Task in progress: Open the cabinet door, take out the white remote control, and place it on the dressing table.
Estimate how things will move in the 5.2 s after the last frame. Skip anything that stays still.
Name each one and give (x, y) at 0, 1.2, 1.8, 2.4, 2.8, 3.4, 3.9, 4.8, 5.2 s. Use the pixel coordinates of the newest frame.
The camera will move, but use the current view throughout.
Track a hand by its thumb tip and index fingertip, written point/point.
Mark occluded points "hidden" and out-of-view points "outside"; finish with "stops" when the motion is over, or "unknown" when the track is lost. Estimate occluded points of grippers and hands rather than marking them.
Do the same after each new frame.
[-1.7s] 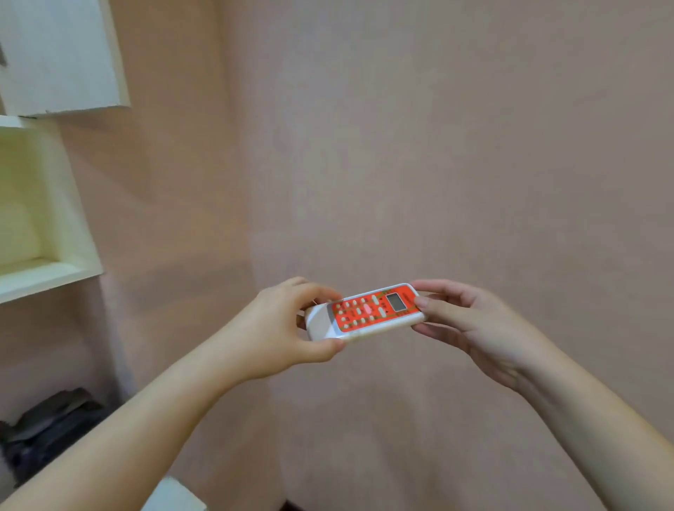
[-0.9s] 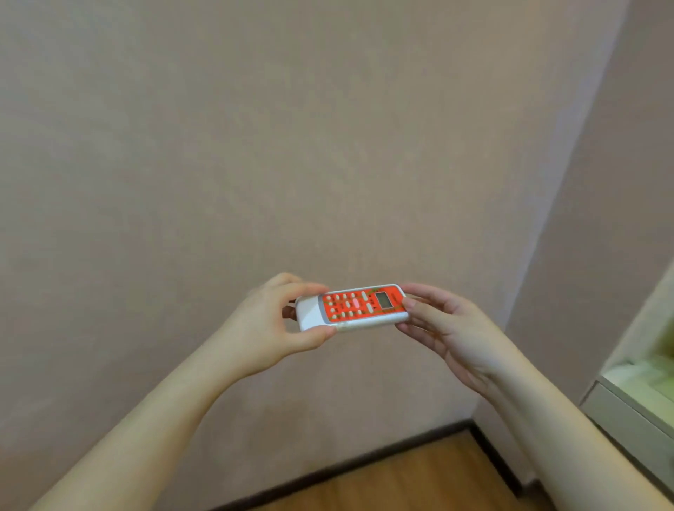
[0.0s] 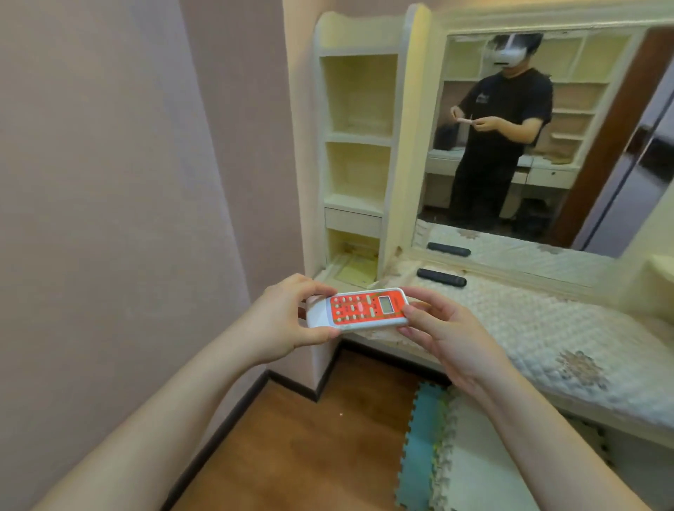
white remote with orange keypad: (358, 310) (411, 285) (426, 284) (435, 281) (424, 287) (419, 293) stops
left hand: (342, 329)/(339, 288) (395, 286)/(397, 266) (412, 280)/(413, 264) (425, 277)/(423, 262) (413, 283)/(408, 272) (403, 273)/(408, 277) (399, 278)/(405, 278) (402, 280)/(402, 285) (413, 289)/(414, 280)
right hand: (402, 305)/(397, 291) (437, 284)/(440, 278) (448, 281)/(451, 276) (457, 280)/(458, 276) (443, 284)/(444, 281) (439, 292)/(436, 290) (441, 289)/(440, 291) (441, 284)/(440, 287) (440, 291)/(439, 284)

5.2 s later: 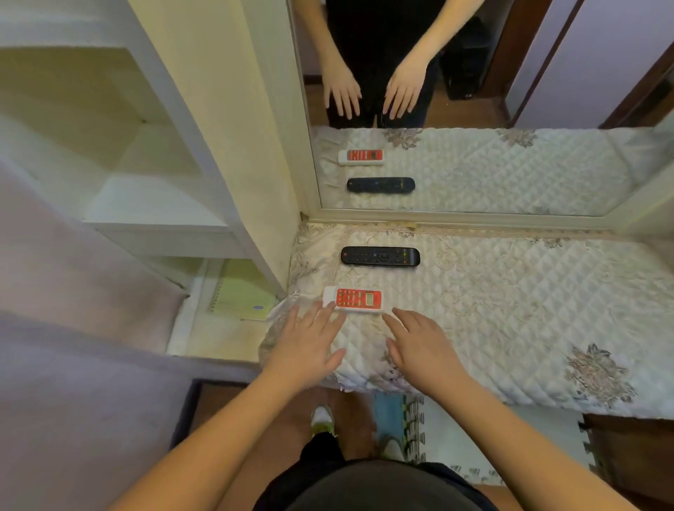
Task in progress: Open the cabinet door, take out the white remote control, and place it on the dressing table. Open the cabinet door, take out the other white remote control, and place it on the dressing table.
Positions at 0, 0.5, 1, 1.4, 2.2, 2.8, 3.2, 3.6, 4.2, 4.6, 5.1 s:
left hand: (342, 346)/(340, 312) (337, 387)/(319, 348) (220, 488)/(182, 451) outside outside unknown
right hand: (389, 339)/(385, 313) (381, 362)/(380, 328) (259, 439)/(239, 395) outside outside unknown

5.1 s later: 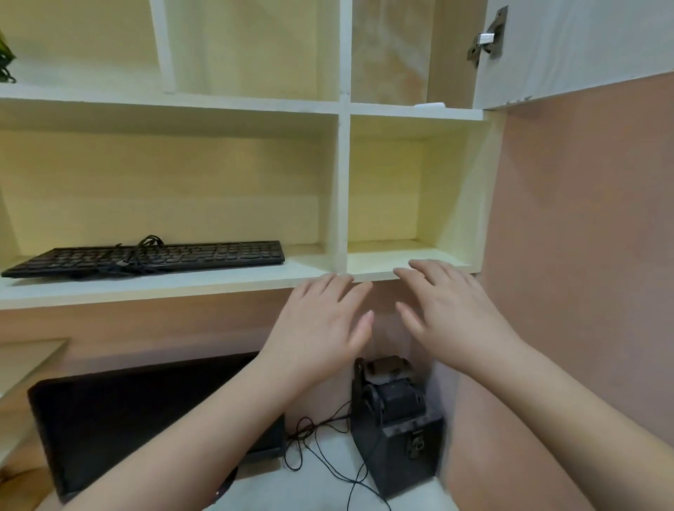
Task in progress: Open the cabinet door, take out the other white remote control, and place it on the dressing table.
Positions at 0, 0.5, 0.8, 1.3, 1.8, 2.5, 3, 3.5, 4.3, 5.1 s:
white remote with orange keypad and black logo: (430, 104) (430, 104) (430, 104) hidden hidden (403, 113) (394, 113) (401, 106) (448, 77) (434, 198)
left hand: (369, 312)/(367, 279) (410, 204)/(405, 182) (428, 132)/(422, 114) (401, 86)/(404, 77) (393, 92)/(396, 89) (392, 87)/(387, 101) (390, 82)/(381, 97) (385, 66)/(382, 87) (393, 40)/(405, 57) (347, 163)/(375, 183)
right hand: (397, 301)/(396, 264) (424, 196)/(417, 167) (442, 126)/(432, 98) (430, 90)/(423, 77) (407, 104)/(421, 106) (417, 103)/(426, 93) (419, 102)/(422, 90) (422, 98)/(425, 88) (457, 75)/(466, 47) (448, 212)/(450, 174)

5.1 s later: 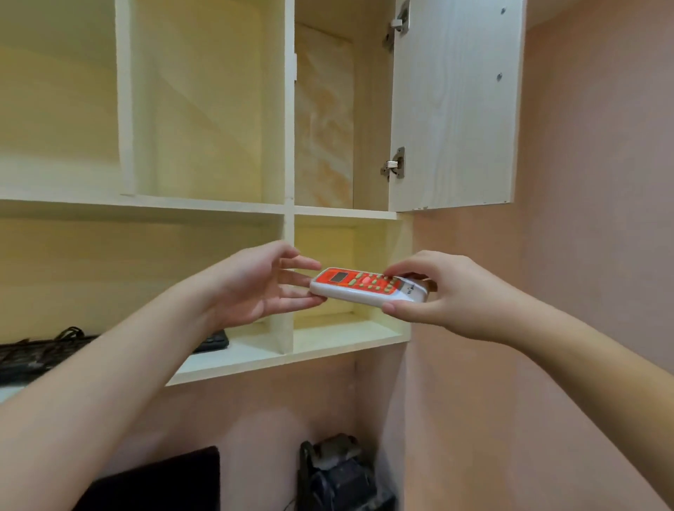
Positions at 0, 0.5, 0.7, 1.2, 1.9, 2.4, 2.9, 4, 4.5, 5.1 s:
white remote with orange keypad and black logo: (369, 287) (548, 426) outside hidden hidden hidden hidden hidden hidden hidden
left hand: (298, 260)/(321, 274) (460, 385)/(480, 394) (635, 478)/(626, 463) unknown
right hand: (381, 302)/(379, 271) (584, 477)/(558, 409) outside unknown

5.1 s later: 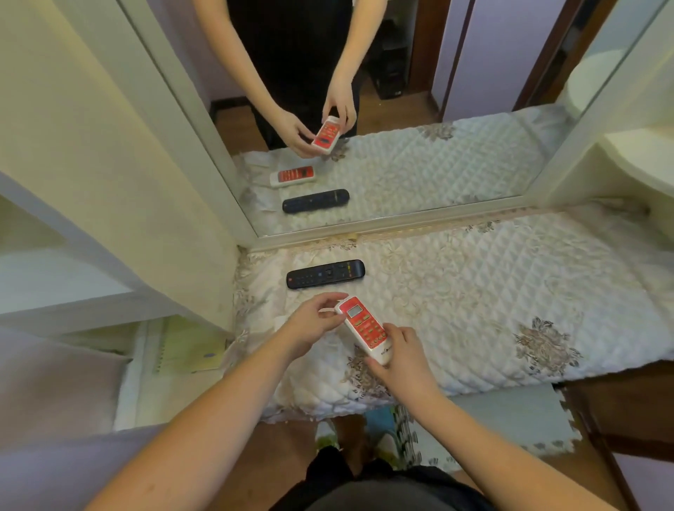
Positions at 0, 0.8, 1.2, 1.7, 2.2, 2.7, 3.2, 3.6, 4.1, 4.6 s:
white remote with orange keypad and black logo: (364, 328) (358, 314) stops
left hand: (343, 320)/(347, 300) (341, 271)/(355, 286) (343, 269)/(352, 284) (339, 271)/(347, 284) (330, 272)/(340, 286) (314, 299)/(321, 296) (299, 331)/(306, 313) (292, 361)/(289, 326) (320, 411)/(299, 371) outside
right hand: (364, 357)/(381, 323) (349, 335)/(373, 313) (347, 335)/(373, 314) (345, 341)/(375, 314) (350, 346)/(372, 324) (356, 343)/(369, 325) (338, 347)/(352, 331) (341, 364)/(346, 334) (351, 409)/(352, 365) outside/(263, 461)

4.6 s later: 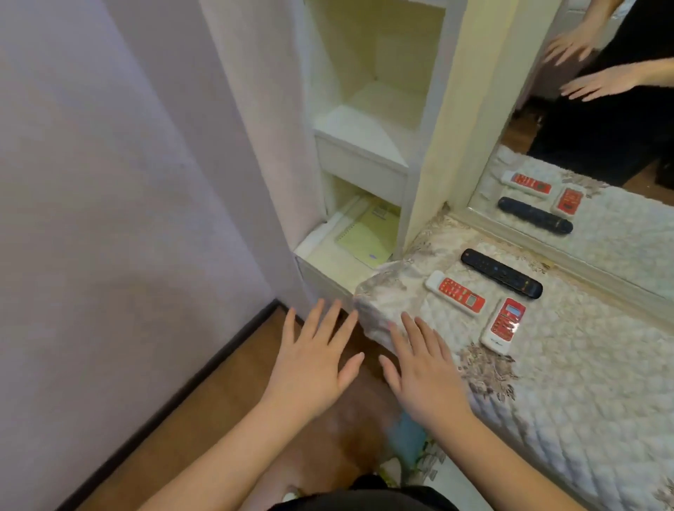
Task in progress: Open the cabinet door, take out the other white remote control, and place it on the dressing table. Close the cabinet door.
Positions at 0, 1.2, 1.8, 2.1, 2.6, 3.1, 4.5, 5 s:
left hand: (359, 355)/(350, 318) outside outside unknown
right hand: (384, 356)/(396, 330) outside outside unknown

